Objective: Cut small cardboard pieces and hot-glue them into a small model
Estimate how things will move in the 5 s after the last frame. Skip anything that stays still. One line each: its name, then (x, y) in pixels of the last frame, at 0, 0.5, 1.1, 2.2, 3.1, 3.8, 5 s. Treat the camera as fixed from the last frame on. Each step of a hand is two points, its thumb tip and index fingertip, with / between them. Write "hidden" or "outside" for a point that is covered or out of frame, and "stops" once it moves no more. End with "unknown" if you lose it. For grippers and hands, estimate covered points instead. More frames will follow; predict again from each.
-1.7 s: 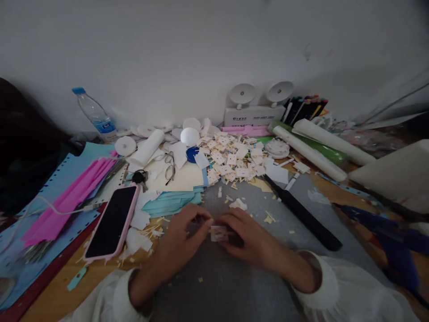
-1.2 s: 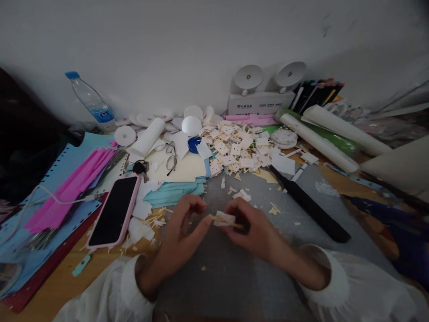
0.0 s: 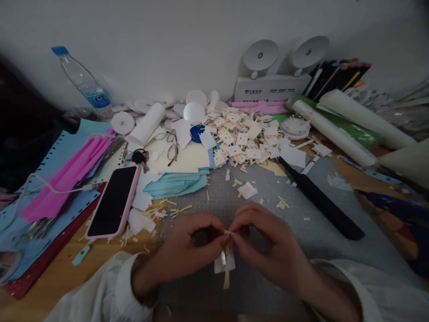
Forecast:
small white cardboard model with yellow strip: (225, 258) (227, 243) (232, 275) (228, 210) stops
yellow cardboard square: (271, 165) (271, 165) (271, 165) (271, 165) (271, 165) (274, 172) (281, 182)
yellow cardboard square: (279, 170) (279, 170) (279, 170) (279, 170) (279, 170) (280, 183) (293, 196)
left hand: (227, 236)/(227, 243) (226, 234)/(230, 241) (234, 246)/(229, 252) (225, 219)/(220, 216) (203, 201)/(210, 199) (267, 187)/(276, 186) (293, 182)/(288, 184)
right hand: (235, 235)/(233, 237) (234, 233)/(234, 238) (235, 245)/(234, 249) (260, 188)/(268, 196) (281, 205)/(262, 202) (289, 186)/(278, 182) (309, 189)/(300, 181)

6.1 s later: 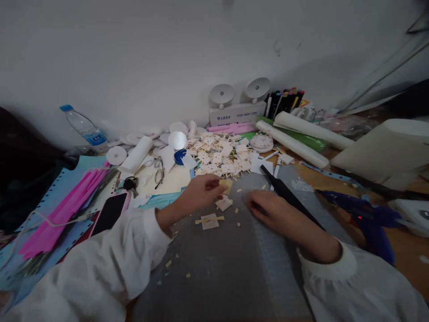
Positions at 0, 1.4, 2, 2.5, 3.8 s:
stack of teal and cream paper sheets: (166, 192) (169, 195) (168, 181) (167, 183) (168, 196)
left hand: (225, 188)/(222, 188) (176, 186)/(184, 181) (162, 186)/(171, 184) (161, 192)/(168, 187) (147, 233)/(156, 221)
right hand: (253, 206)/(252, 211) (250, 208)/(246, 211) (248, 207)/(242, 207) (182, 209)/(175, 196) (191, 211)/(193, 211)

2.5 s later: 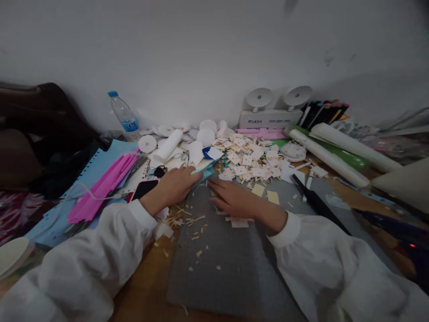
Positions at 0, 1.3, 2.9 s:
stack of teal and cream paper sheets: (200, 174) (197, 187) (197, 187)
long black cutting tool: (323, 209) (323, 209) (316, 205)
left hand: (193, 182)/(199, 179) (192, 217)/(201, 207) unknown
right hand: (213, 202)/(206, 188) (225, 204)/(227, 204) (313, 208)/(317, 202)

